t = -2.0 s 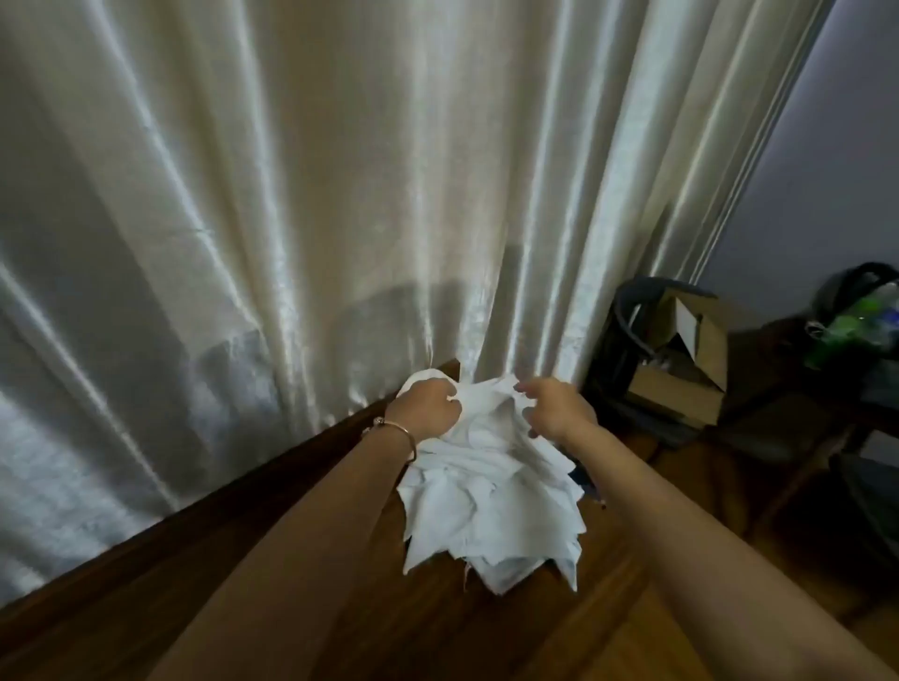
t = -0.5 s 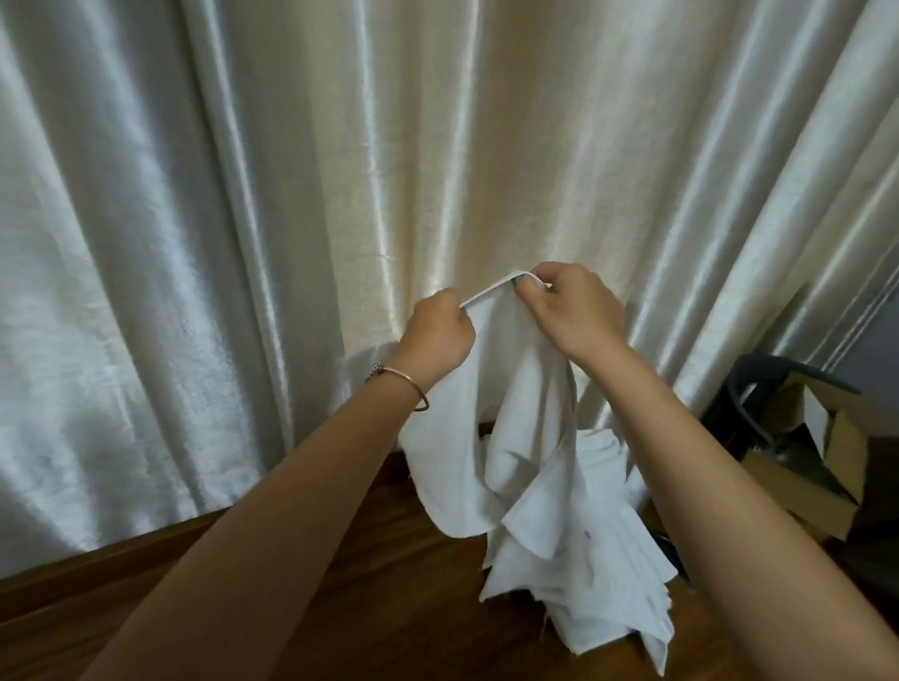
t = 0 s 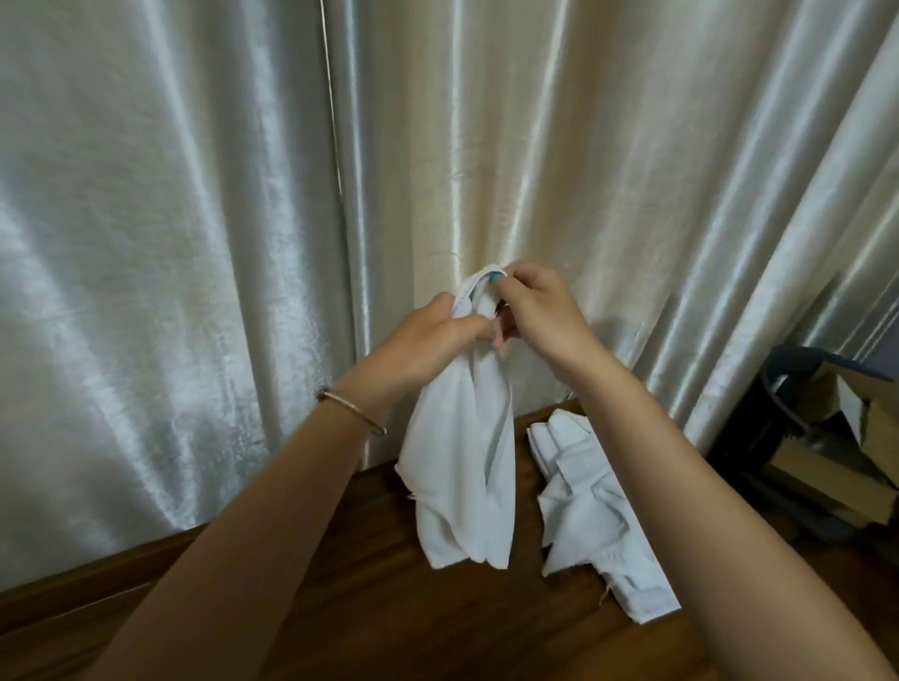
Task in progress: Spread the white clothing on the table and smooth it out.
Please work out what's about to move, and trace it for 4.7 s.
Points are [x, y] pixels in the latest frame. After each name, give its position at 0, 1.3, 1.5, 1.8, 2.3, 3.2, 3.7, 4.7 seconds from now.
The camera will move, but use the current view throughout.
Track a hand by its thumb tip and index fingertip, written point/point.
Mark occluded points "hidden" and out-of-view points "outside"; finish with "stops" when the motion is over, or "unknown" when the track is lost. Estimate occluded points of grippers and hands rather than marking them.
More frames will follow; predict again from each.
white towel: [461, 435] [583, 448] [583, 452] [573, 461] [582, 410] [511, 482] [548, 452] outside
white towel: [587, 506] [609, 483] [613, 477] [625, 469] [613, 407] [542, 438] [575, 490] hidden
white towel: hidden hidden hidden hidden [712, 458] [621, 501] [579, 385] outside
left hand: [495, 337]/[484, 333] [571, 367]/[568, 379] [576, 369]/[576, 375] [573, 363]/[568, 373] [626, 284]/[631, 317] [530, 362]/[521, 363] [527, 328]/[524, 319] outside
right hand: [497, 284]/[488, 303] [646, 409]/[677, 434] [653, 417]/[661, 425] [660, 401]/[652, 395] [615, 301]/[618, 301] [589, 418]/[595, 423] [553, 354]/[538, 309] outside

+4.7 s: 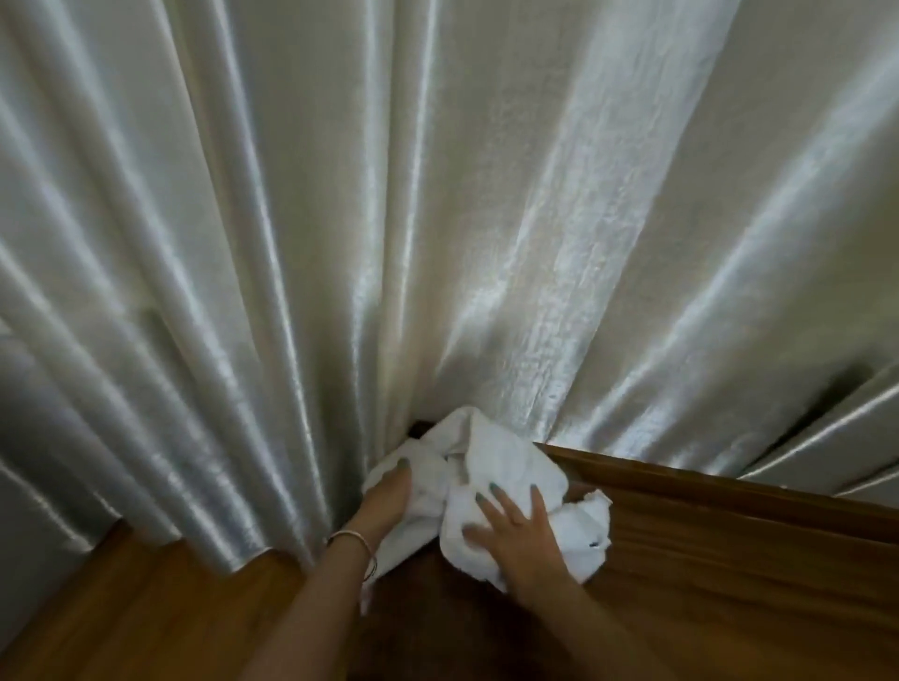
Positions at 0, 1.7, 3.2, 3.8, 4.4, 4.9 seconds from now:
white towel: [405, 506] [429, 483] [413, 514] [411, 528] [479, 531] [510, 535]
white towel: [506, 491] [525, 513] [588, 523] [597, 526] [593, 507] [631, 534]
left hand: [414, 459]/[407, 470] [394, 488]/[392, 482] [519, 484]/[515, 438] [477, 547]/[431, 522] [493, 515]/[448, 505] [596, 457]/[628, 410]
right hand: [494, 607]/[466, 541] [508, 528]/[514, 492] [592, 478]/[581, 470] [607, 487]/[594, 487] [584, 466]/[581, 466] [608, 455]/[599, 458]

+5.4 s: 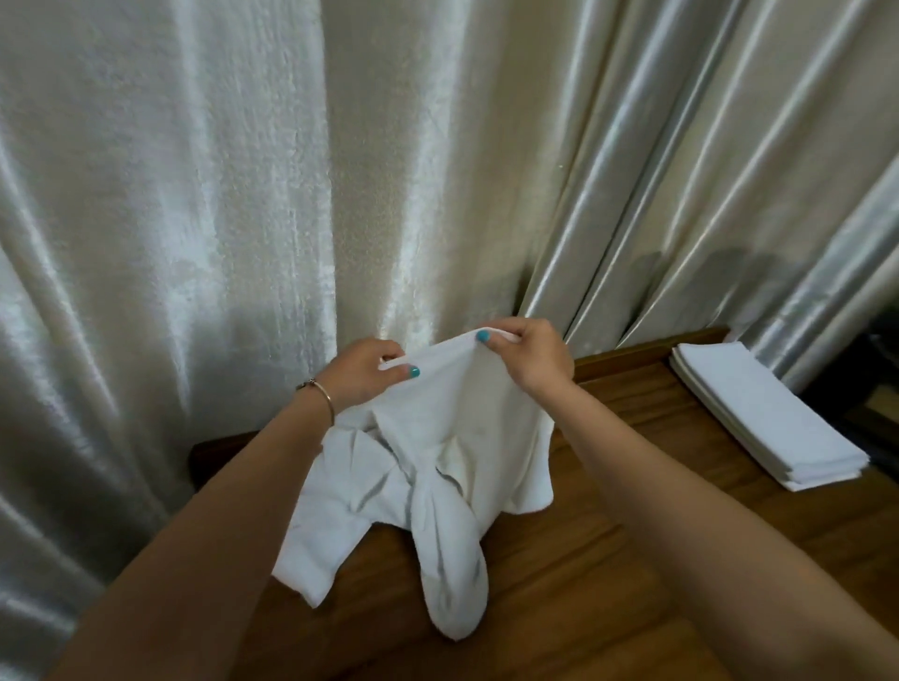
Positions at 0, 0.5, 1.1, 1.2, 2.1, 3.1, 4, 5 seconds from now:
white towel: [464, 414] [418, 377] [451, 397] [460, 399] [649, 373] [656, 370] [613, 472] [590, 492]
left hand: [416, 368]/[401, 377] [299, 310]/[305, 326] [352, 303]/[363, 307] [370, 299]/[379, 302] [529, 257]/[513, 255] [484, 276]/[472, 282] [512, 553]/[486, 568] [443, 441]/[426, 441]
right hand: [485, 325]/[483, 322] [444, 294]/[440, 297] [533, 379]/[552, 392] [546, 409]/[557, 411] [719, 311]/[706, 311] [725, 285]/[721, 294] [719, 525]/[688, 511] [688, 456]/[715, 456]

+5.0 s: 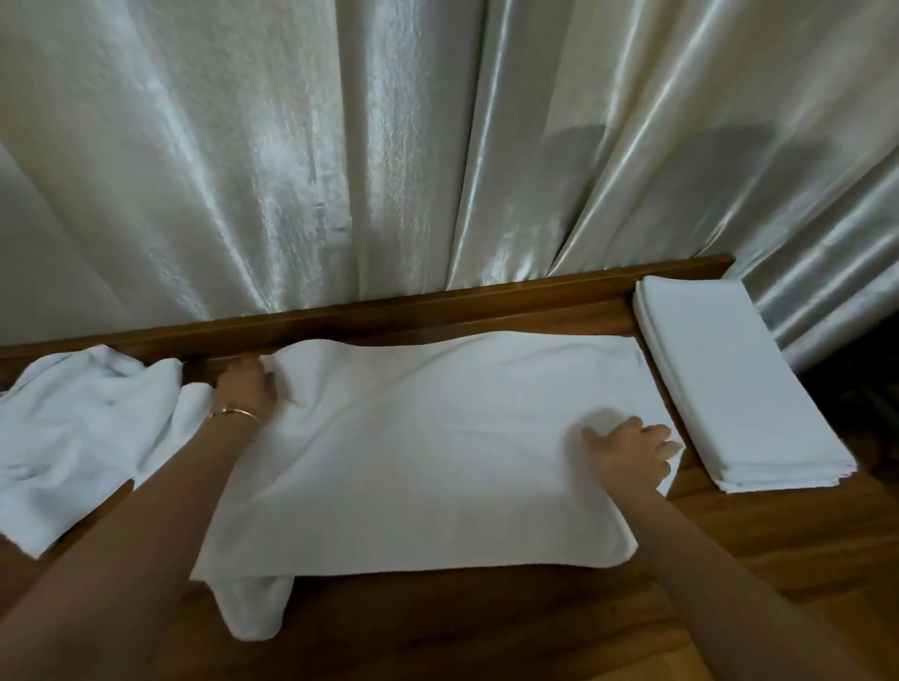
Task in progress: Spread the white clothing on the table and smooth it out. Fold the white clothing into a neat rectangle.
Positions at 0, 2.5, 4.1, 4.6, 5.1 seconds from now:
white towel: [442, 456] [410, 485] [374, 505] [315, 507] [290, 513]
left hand: [268, 375]/[254, 372] [307, 462]/[237, 413] [398, 376]/[396, 326] [224, 425]/[224, 362] [167, 468]/[164, 397]
right hand: [590, 428]/[630, 432] [524, 437]/[548, 397] [388, 574]/[352, 532] unknown

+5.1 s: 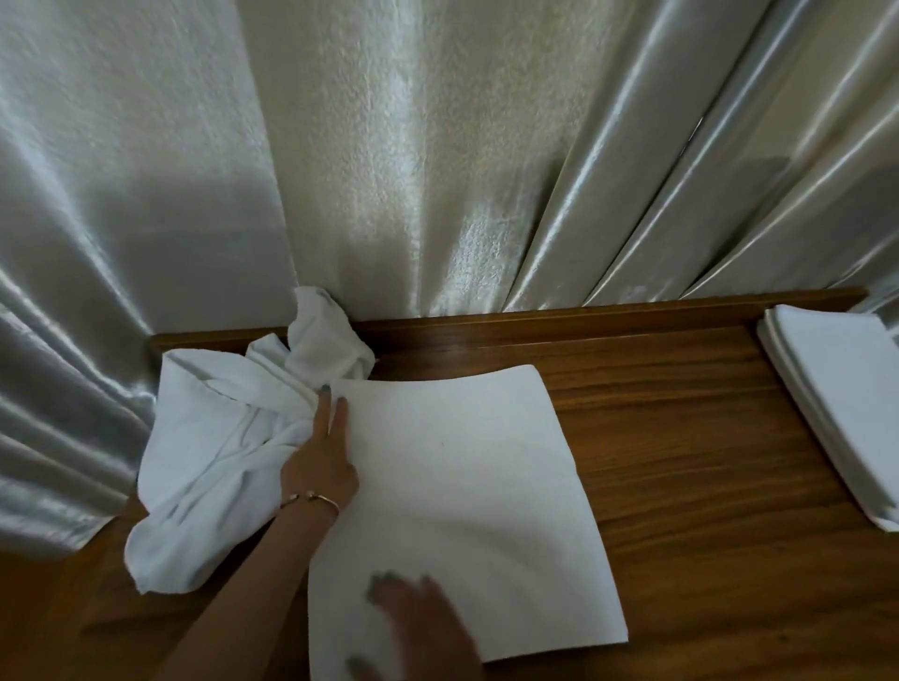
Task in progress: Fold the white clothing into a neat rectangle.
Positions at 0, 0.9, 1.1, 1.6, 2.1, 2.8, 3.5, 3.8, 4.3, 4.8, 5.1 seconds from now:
white towel: [457, 513] [468, 501] [497, 497] [628, 467] [641, 473] [634, 480] [619, 460] [622, 463] [626, 474] [634, 471] [625, 468]
left hand: [340, 459]/[340, 391] [542, 393]/[504, 361] [555, 372]/[528, 352] [662, 370]/[666, 337] [589, 410]/[556, 377] [530, 375]/[514, 375] [515, 373]/[527, 367] [515, 368]/[523, 364] [514, 369]/[517, 362] [514, 360]/[513, 359] [487, 363]/[485, 362]
right hand: [400, 594]/[402, 558] [590, 555]/[612, 558] [613, 533]/[619, 540] [762, 483]/[761, 486] [705, 463]/[705, 420] [562, 381]/[555, 362] [517, 363]/[523, 358] [524, 357]/[519, 361] [523, 352]/[517, 355] [526, 349]/[533, 354] [614, 383]/[621, 354]

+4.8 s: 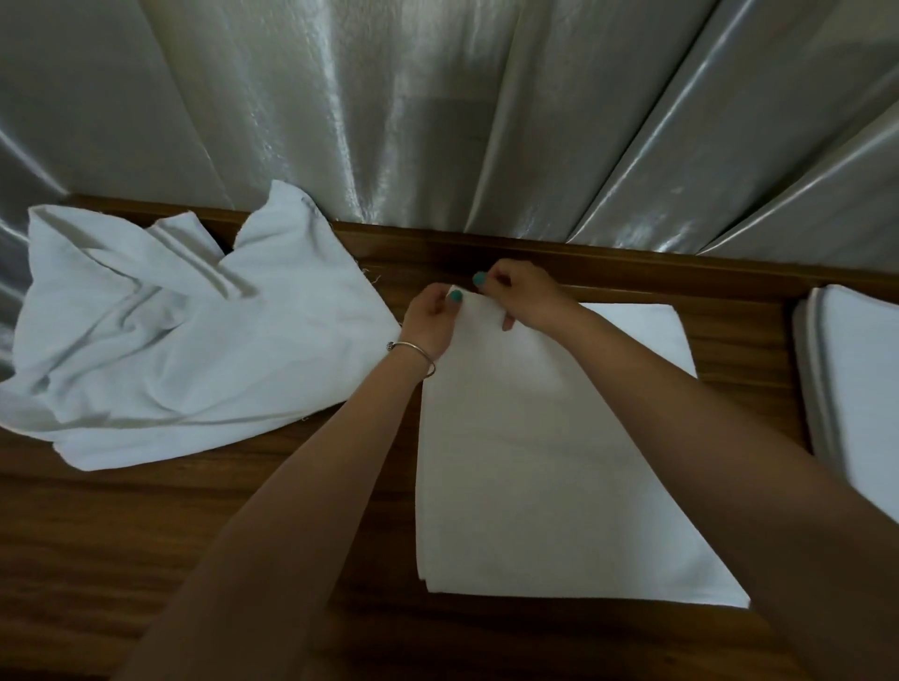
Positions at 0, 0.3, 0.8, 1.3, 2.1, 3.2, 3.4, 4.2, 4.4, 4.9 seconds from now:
white towel: [562, 447] [558, 440] [537, 414] [510, 282] [468, 487] [461, 439] [461, 439] [457, 445] [459, 446] [465, 443]
left hand: [456, 293]/[460, 292] [422, 290]/[425, 289] [367, 282]/[358, 276] [252, 75]/[273, 92] [284, 405]/[302, 423] [356, 374]/[335, 357] [445, 420]/[422, 364] [372, 419]/[303, 422] [371, 413]/[292, 434] [358, 434]/[316, 448]
right hand: [472, 281]/[484, 290] [576, 342]/[600, 310] [654, 276]/[651, 262] [755, 139]/[799, 114] [678, 524]/[686, 500] [547, 399]/[569, 363] [495, 421]/[515, 374] [565, 421]/[634, 431] [568, 416]/[598, 436] [584, 406]/[600, 402]

